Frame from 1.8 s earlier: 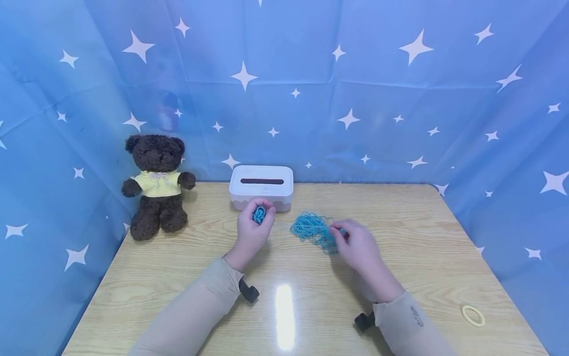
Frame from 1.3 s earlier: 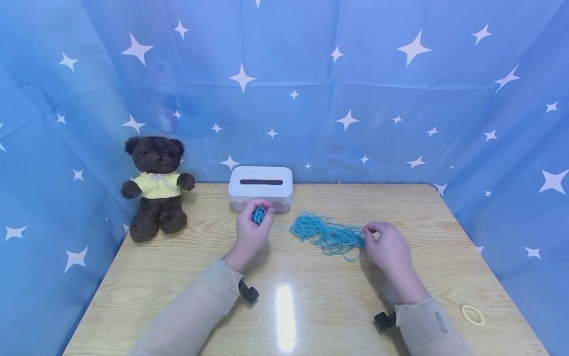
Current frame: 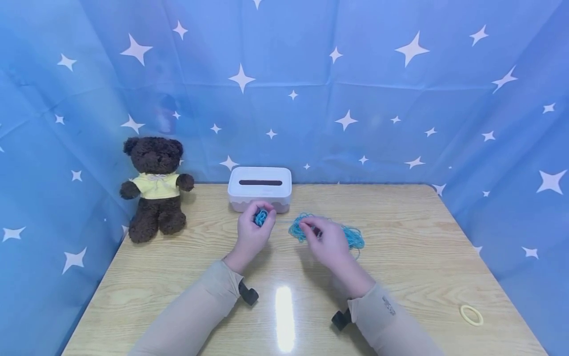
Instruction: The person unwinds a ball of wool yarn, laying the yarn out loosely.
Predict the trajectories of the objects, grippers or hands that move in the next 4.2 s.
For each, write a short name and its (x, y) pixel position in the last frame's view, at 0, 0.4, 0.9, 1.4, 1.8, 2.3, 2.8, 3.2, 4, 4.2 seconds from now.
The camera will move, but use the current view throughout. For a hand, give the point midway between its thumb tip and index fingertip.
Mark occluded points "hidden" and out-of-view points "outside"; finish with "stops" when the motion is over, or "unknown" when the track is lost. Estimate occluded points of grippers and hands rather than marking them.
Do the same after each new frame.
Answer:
right hand: (307, 225) (344, 220) (372, 228) (368, 229) (307, 230) (290, 237) (335, 227) (359, 225) (343, 226) (305, 233)

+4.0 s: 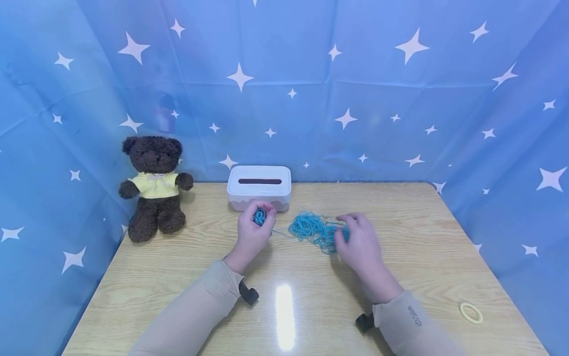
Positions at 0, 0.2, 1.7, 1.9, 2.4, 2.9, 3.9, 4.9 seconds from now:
turquoise yarn ball: (260, 217) (260, 217) (274, 240) (277, 229) (277, 226) (259, 211) (271, 217) (267, 217)
left hand: (281, 211) (282, 211) (295, 220) (299, 230) (297, 225) (277, 208) (292, 217) (287, 214)
right hand: (343, 225) (305, 232) (324, 216) (337, 212) (374, 216) (379, 232) (292, 233) (304, 240)

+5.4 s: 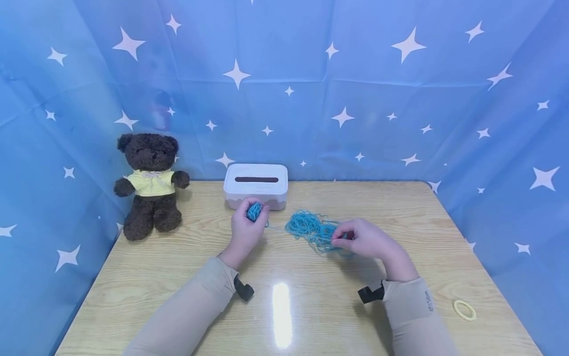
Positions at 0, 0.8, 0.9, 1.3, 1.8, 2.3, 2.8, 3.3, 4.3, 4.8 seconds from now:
turquoise yarn ball: (254, 212) (258, 215) (261, 216) (269, 220) (274, 222) (271, 219) (270, 222) (280, 231) (269, 223) (274, 227)
left hand: (273, 207) (278, 211) (282, 214) (293, 219) (296, 223) (290, 218) (294, 222) (305, 231) (286, 227) (299, 226)
right hand: (340, 244) (350, 249) (346, 243) (299, 227) (293, 235) (312, 227) (321, 223) (310, 228) (317, 229) (315, 227)

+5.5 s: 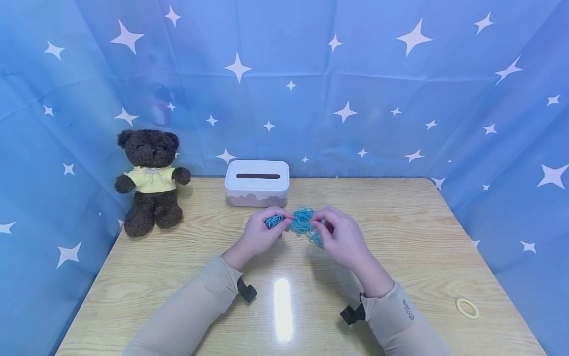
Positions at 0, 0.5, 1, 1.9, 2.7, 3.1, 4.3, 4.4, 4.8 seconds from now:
turquoise yarn ball: (274, 222) (277, 225) (279, 231) (264, 218) (263, 214) (271, 219) (254, 212) (251, 211) (258, 214)
left hand: (298, 220) (302, 224) (306, 233) (286, 216) (286, 209) (295, 217) (277, 206) (275, 205) (281, 208)
right hand: (319, 223) (322, 220) (321, 221) (362, 210) (351, 222) (293, 233) (373, 211) (375, 216) (352, 218)

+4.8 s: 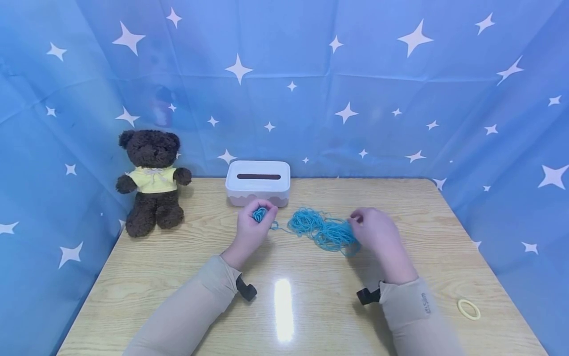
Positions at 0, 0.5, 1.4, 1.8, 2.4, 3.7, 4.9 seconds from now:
right hand: (353, 219) (294, 236) (363, 224) (372, 231) (286, 230) (364, 221) (293, 234)

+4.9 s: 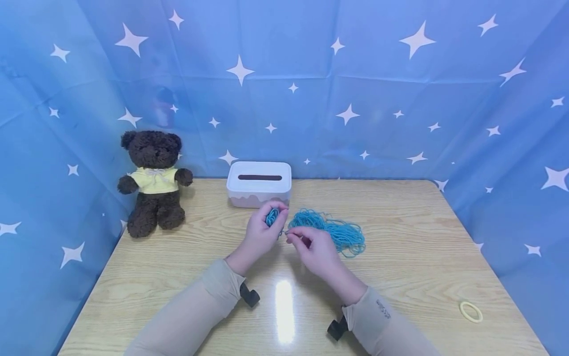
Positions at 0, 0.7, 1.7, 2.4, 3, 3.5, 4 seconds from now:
right hand: (294, 235) (342, 208) (361, 220) (298, 229) (345, 204) (367, 210) (347, 206)

